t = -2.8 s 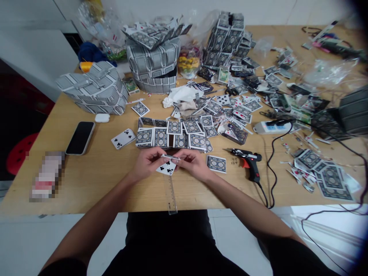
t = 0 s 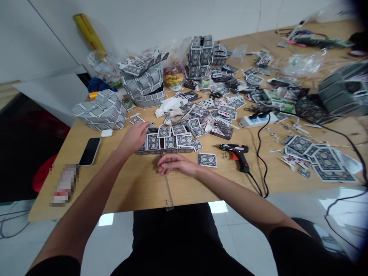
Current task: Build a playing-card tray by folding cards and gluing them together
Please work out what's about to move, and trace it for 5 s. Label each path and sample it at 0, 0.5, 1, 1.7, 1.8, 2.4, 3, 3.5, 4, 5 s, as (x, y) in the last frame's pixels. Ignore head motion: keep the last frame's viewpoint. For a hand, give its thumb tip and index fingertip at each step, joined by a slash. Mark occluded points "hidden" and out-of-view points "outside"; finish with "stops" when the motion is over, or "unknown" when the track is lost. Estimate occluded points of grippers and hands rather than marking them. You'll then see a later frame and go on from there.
folded clubs playing card: (149, 126) (153, 129) (153, 131) (155, 131) (155, 131) (156, 131) (155, 131) (151, 132) stops
left hand: (147, 129)/(152, 123) (151, 132)/(155, 126) (154, 135)/(156, 127) (151, 136)/(158, 127) (151, 135)/(158, 127) (153, 135)/(158, 126) (153, 135)/(158, 127) (148, 129)/(150, 124) (145, 129)/(151, 128) (143, 130)/(150, 126)

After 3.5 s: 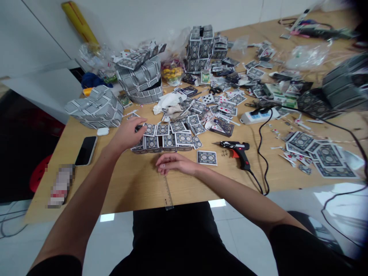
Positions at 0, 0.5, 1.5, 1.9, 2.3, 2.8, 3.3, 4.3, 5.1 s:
left hand: (145, 127)/(147, 121) (142, 127)/(149, 125) (140, 128)/(147, 123) (140, 130)/(148, 124) (138, 131)/(148, 125) (143, 128)/(152, 122) (152, 131)/(157, 126) (151, 125)/(154, 125) (152, 124)/(151, 126)

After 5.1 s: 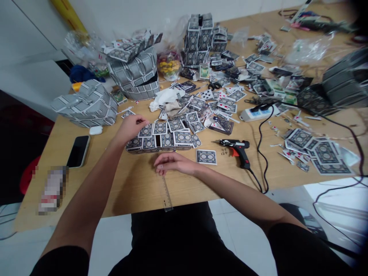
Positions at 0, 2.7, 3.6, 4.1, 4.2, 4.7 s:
folded clubs playing card: (114, 148) (114, 148) (112, 146) (152, 172) (154, 171) (168, 171)
left hand: (149, 122)/(147, 124) (160, 230)/(165, 228) (114, 148)/(108, 145) (149, 169)/(150, 181) (152, 170)/(152, 178) (156, 179)/(157, 176)

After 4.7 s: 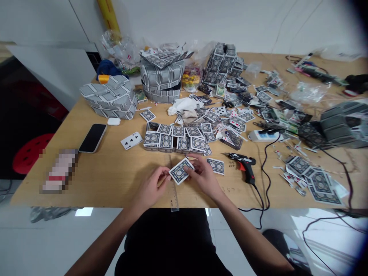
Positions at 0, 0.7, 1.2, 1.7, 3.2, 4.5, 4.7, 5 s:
left hand: (169, 177)/(169, 175) (179, 208)/(178, 184) (180, 207)/(179, 184) (182, 207)/(180, 182) stops
right hand: (183, 167)/(185, 159) (185, 174)/(183, 167) (182, 176)/(181, 167) (181, 176)/(181, 168) (181, 176)/(181, 167) (182, 168)/(185, 161) (180, 167)/(181, 164) (185, 163)/(179, 168)

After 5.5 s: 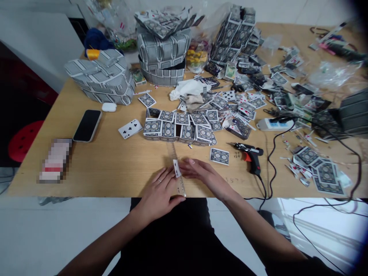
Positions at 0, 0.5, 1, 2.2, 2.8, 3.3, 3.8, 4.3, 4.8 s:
folded clubs playing card: (177, 168) (181, 167) (184, 165) (175, 181) (176, 182) (175, 182) (173, 184) (173, 181) (172, 180)
left hand: (185, 198)/(180, 175) (185, 198)/(180, 175) (184, 196)/(180, 174) (167, 173)/(166, 174) (170, 173)/(168, 172) (170, 174)/(171, 170) (168, 175)/(170, 177) (169, 173)/(170, 172) (167, 173)/(169, 171)
right hand: (188, 158)/(179, 162) (186, 152)/(180, 156) (182, 169)/(182, 159) (182, 169)/(178, 169) (175, 174)/(174, 170) (175, 174)/(174, 171) (174, 173)/(174, 174) (175, 175)/(174, 171) (175, 174)/(173, 170)

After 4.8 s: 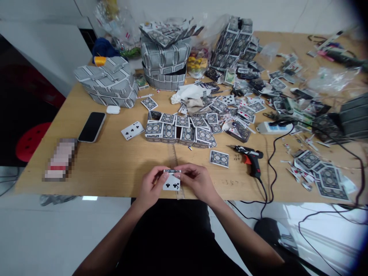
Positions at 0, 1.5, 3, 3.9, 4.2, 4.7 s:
folded clubs playing card: (171, 180) (142, 106) (150, 114) (153, 115) stops
left hand: (167, 173)/(169, 172) (149, 107)/(147, 104) (147, 117)/(152, 113) (151, 119)/(158, 112) stops
right hand: (174, 174)/(173, 170) (184, 173)/(179, 172) stops

